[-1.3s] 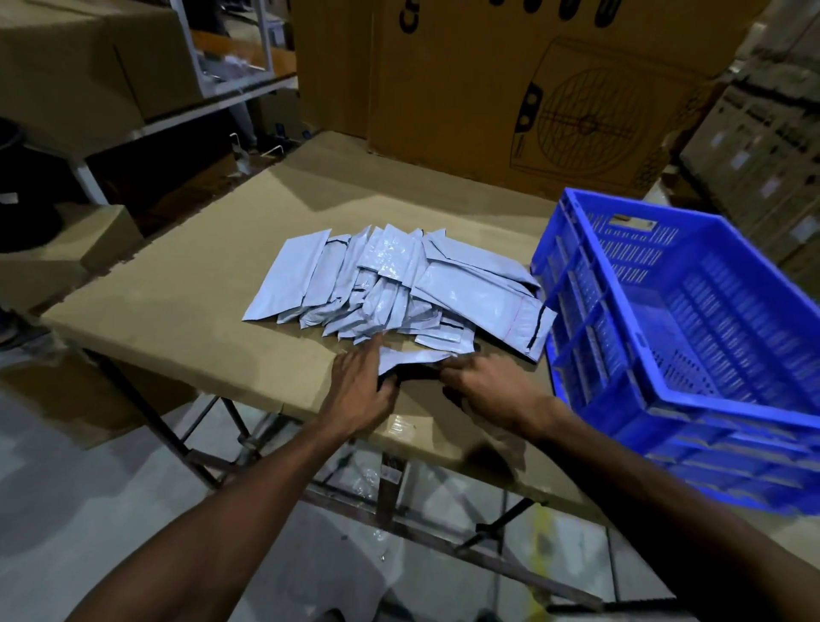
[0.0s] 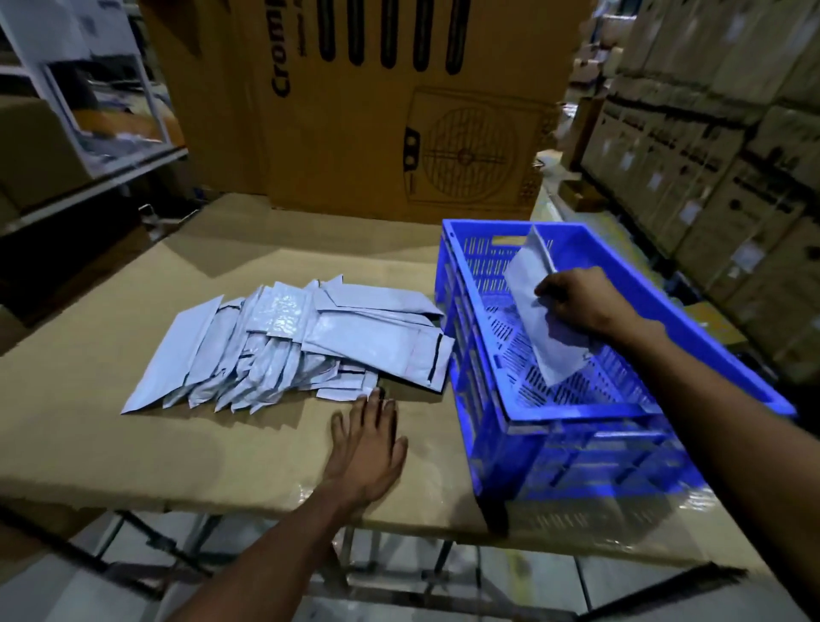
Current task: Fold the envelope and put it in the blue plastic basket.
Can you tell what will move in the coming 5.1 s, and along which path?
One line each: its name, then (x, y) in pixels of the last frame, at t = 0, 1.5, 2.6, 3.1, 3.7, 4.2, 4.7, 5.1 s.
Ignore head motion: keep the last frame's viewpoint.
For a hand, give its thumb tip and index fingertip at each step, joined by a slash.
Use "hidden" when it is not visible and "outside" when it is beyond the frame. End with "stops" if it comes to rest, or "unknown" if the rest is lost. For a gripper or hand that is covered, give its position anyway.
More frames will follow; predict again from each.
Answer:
white plastic envelope: (378, 345) (378, 345) (364, 427) (349, 435) (341, 441) stops
left hand: (403, 435)/(390, 398) (313, 449)/(311, 426) (303, 442)/(303, 400) (293, 470)/(284, 443) (316, 448)/(322, 411) (315, 452)/(325, 414) (281, 455)/(288, 414) (281, 454)/(289, 415)
right hand: (553, 303)/(539, 292) (352, 317)/(351, 306) (327, 472)/(326, 443) (345, 477)/(344, 443) (329, 447)/(337, 426) (341, 448)/(359, 415) (344, 446)/(360, 409) (308, 455)/(322, 427)

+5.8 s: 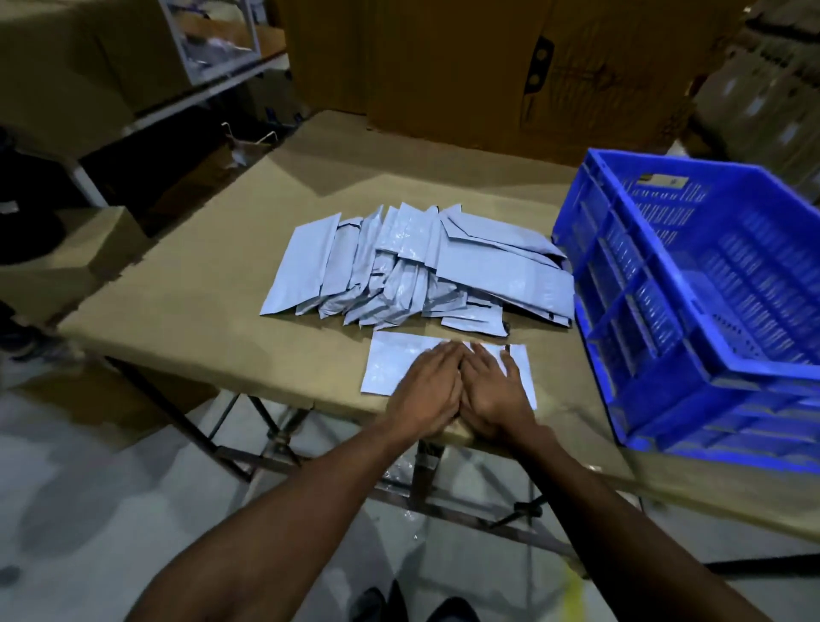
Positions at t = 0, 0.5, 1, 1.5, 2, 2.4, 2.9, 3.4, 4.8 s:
white plastic envelope: (446, 371) (449, 369) (450, 370) (452, 358) (445, 344) (606, 258) (738, 250) (649, 291) hidden
left hand: (458, 373)/(459, 351) (425, 371)/(421, 338) (426, 374)/(420, 337) (413, 379)/(422, 342) (420, 366)/(407, 319) (481, 373)/(466, 329) (535, 378)/(513, 337) (531, 378)/(511, 352) (425, 367)/(415, 340)
right hand: (457, 387)/(458, 368) (473, 376)/(486, 349) (463, 404)/(488, 351) (465, 392)/(472, 379) (475, 378)/(469, 366) (622, 252)/(610, 234) (754, 246)/(731, 230) (642, 292)/(630, 268) (495, 295)/(491, 292)

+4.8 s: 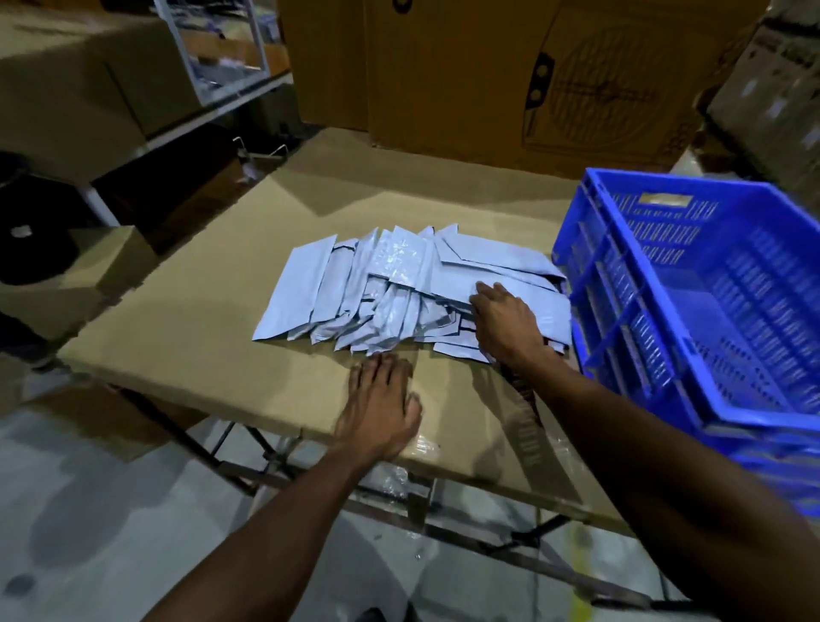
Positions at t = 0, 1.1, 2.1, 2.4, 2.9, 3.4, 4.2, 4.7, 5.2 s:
white plastic envelope: (498, 300) (454, 397) (451, 396) (455, 399) (455, 397) (456, 397) (441, 379) (619, 247) (721, 278)
left hand: (414, 397)/(406, 367) (422, 396)/(415, 376) (410, 404)/(401, 362) (409, 405)/(400, 362) (410, 405)/(405, 363) (412, 404)/(411, 362) (406, 396)/(398, 346) (497, 404)/(483, 357) (515, 391)/(500, 350)
right hand: (488, 321)/(484, 317) (444, 428)/(449, 389) (474, 408)/(494, 373) (424, 401)/(427, 370) (442, 411)/(458, 368) (467, 430)/(465, 404) (469, 419)/(458, 409) (650, 254)/(626, 225) (739, 279)/(715, 252)

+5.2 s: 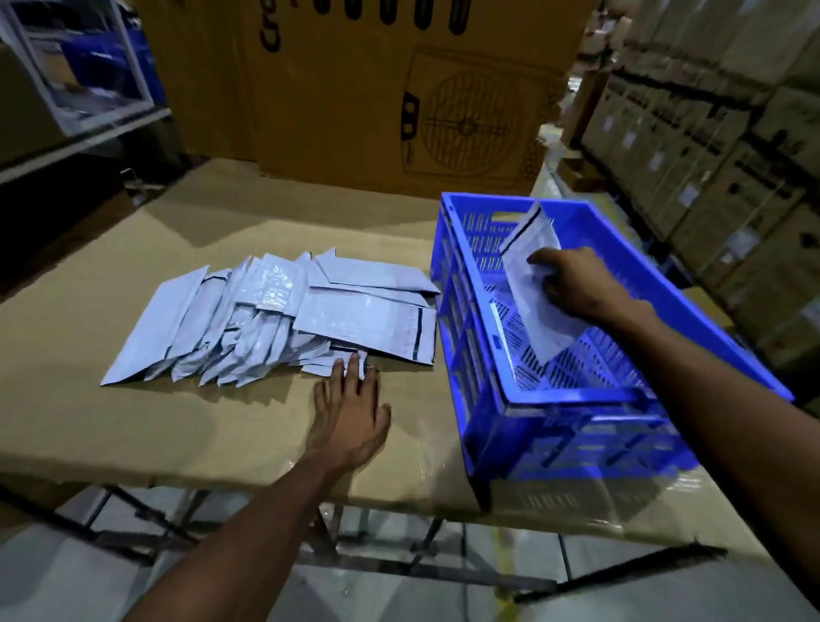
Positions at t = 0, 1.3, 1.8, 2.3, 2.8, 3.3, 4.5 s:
white plastic envelope: (364, 322) (364, 322) (365, 344) (348, 418) (328, 434) (335, 428) (327, 437)
left hand: (385, 403)/(373, 365) (302, 412)/(297, 386) (298, 412)/(289, 382) (298, 419)/(315, 385) (311, 425)/(316, 398) (328, 434)/(329, 400) (291, 436)/(295, 397)
right hand: (551, 282)/(534, 260) (356, 325)/(362, 306) (378, 382)/(373, 355) (343, 459)/(342, 438) (315, 424)/(317, 399) (354, 436)/(361, 405) (348, 441)/(366, 398)

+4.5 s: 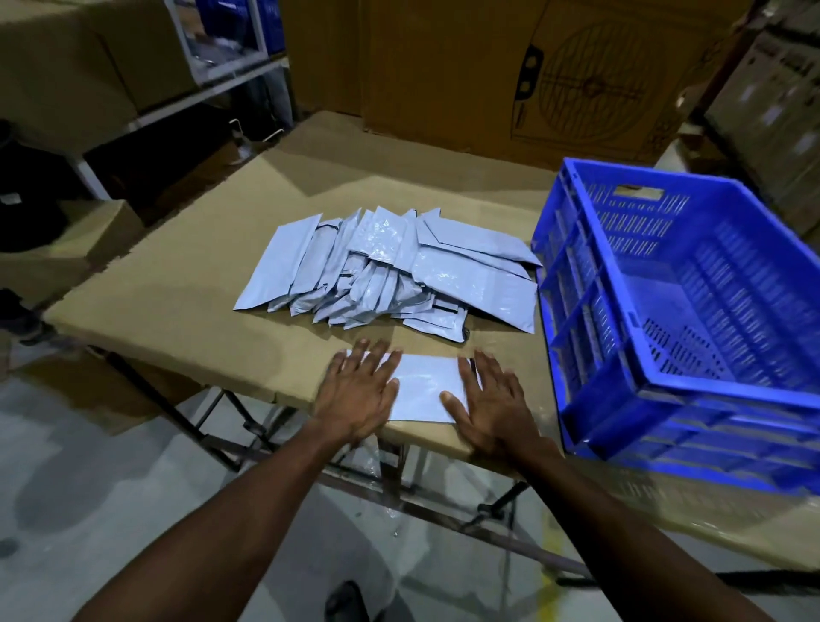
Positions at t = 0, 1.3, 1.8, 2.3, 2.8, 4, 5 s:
white plastic envelope: (425, 387) (415, 370) (409, 356) (566, 242) (708, 251) (613, 307) hidden
left hand: (395, 380)/(396, 346) (382, 394)/(391, 365) (376, 371)/(369, 330) (442, 380)/(433, 342) (483, 377)/(469, 355) (483, 378)/(471, 357) (409, 366)/(403, 349)
right hand: (448, 394)/(463, 358) (435, 386)/(434, 382) (442, 383)/(427, 375) (578, 245)/(566, 220) (714, 261)/(695, 236) (599, 296)/(597, 252) (469, 254)/(472, 253)

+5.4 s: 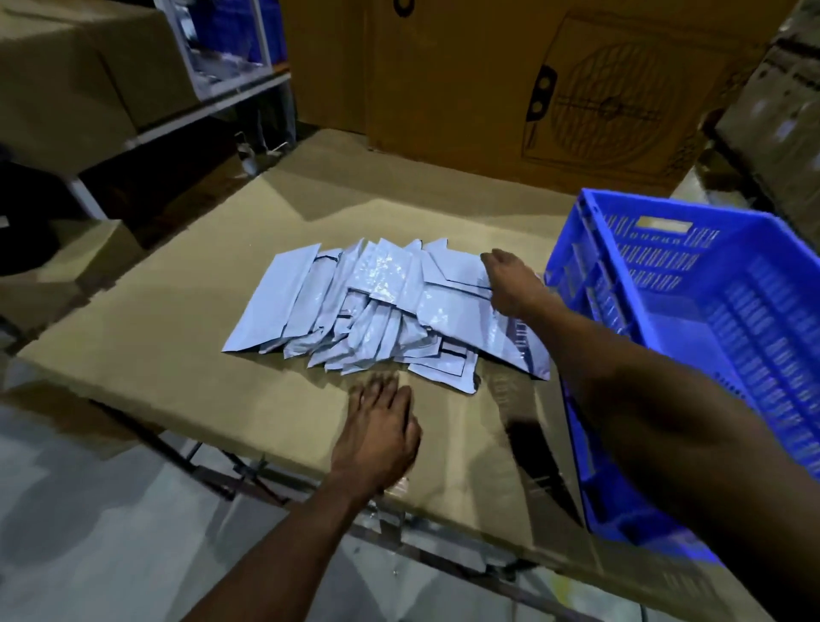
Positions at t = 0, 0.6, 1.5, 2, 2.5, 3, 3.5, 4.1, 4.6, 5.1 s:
white plastic envelope: (477, 271) (475, 283) (415, 417) (405, 435) (404, 437) (403, 438) (401, 439) (402, 436) (410, 439) (403, 438)
left hand: (411, 418)/(405, 395) (409, 417)/(402, 394) (366, 463)/(370, 411) (417, 441)/(410, 413) (416, 441)/(415, 403) (374, 442)/(377, 393) (368, 444)/(371, 395) (438, 446)/(431, 409) (370, 442)/(366, 394) (371, 443)/(367, 396)
right hand: (502, 296)/(492, 265) (464, 292)/(467, 282) (438, 456)/(429, 411) (441, 441)/(443, 419) (429, 443)/(429, 407) (427, 445)/(428, 411) (414, 445)/(424, 402) (452, 444)/(456, 410) (451, 445)/(454, 407) (436, 450)/(439, 407)

